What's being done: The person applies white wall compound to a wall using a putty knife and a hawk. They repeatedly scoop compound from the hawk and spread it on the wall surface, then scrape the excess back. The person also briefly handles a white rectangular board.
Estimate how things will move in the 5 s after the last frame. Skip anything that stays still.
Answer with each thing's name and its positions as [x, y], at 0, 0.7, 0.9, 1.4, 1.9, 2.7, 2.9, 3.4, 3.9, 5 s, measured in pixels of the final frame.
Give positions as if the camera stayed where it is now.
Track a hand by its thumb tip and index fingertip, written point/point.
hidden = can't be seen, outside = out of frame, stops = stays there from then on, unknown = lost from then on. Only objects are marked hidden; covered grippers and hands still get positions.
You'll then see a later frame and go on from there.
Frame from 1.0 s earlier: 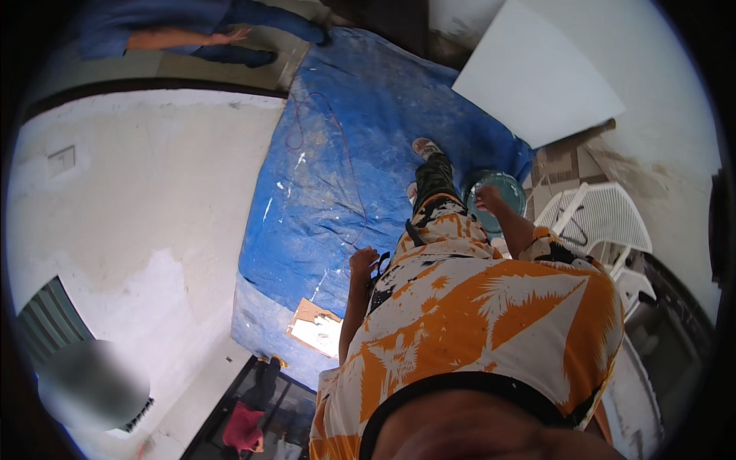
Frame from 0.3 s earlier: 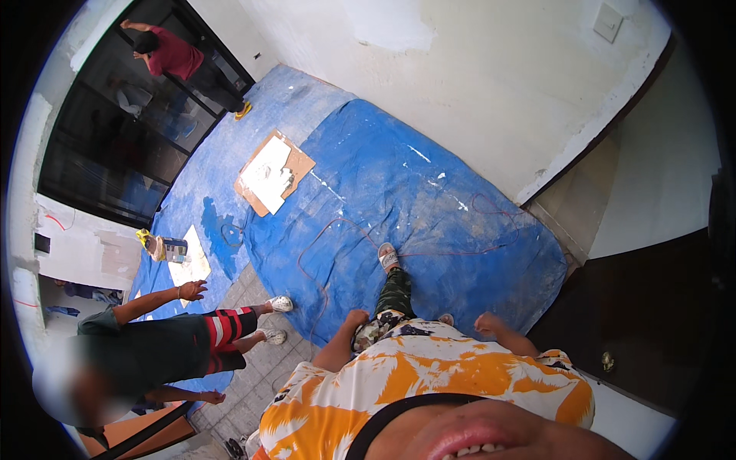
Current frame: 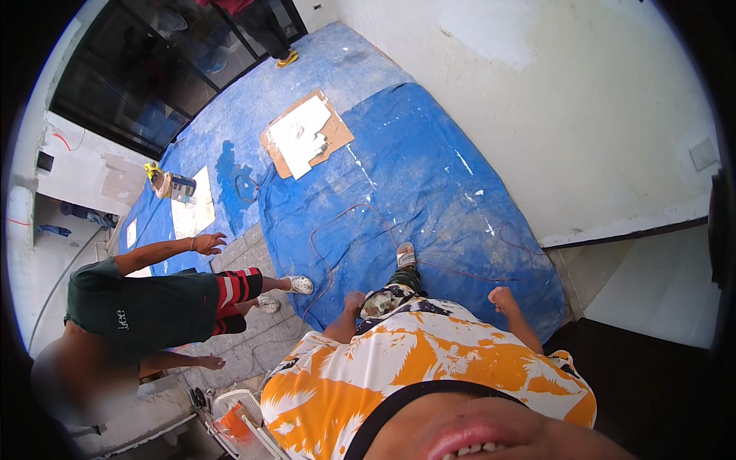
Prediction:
metal putty scraper blade: [316, 147] [316, 147] [316, 147] [316, 147] [318, 147] [252, 92] [255, 80] [341, 40] outside outside
metal putty scraper blade: hidden [319, 138] [319, 138] [319, 138] [322, 140] [311, 83] [320, 80] [381, 77] outside outside
left hand: [364, 296]/[364, 297] [329, 197]/[332, 198] [307, 181]/[310, 180] [328, 165]/[330, 169] [327, 161]/[326, 165] [243, 100]/[244, 101] [250, 79]/[255, 80] [335, 39]/[342, 38] outside outside
right hand: [491, 298]/[491, 302] [471, 163]/[470, 165] [419, 91]/[417, 92] [341, 129]/[342, 130] [331, 144]/[333, 142] [322, 81]/[323, 82] [330, 76]/[329, 79] [396, 83]/[389, 83] [396, 6]/[392, 5] outside

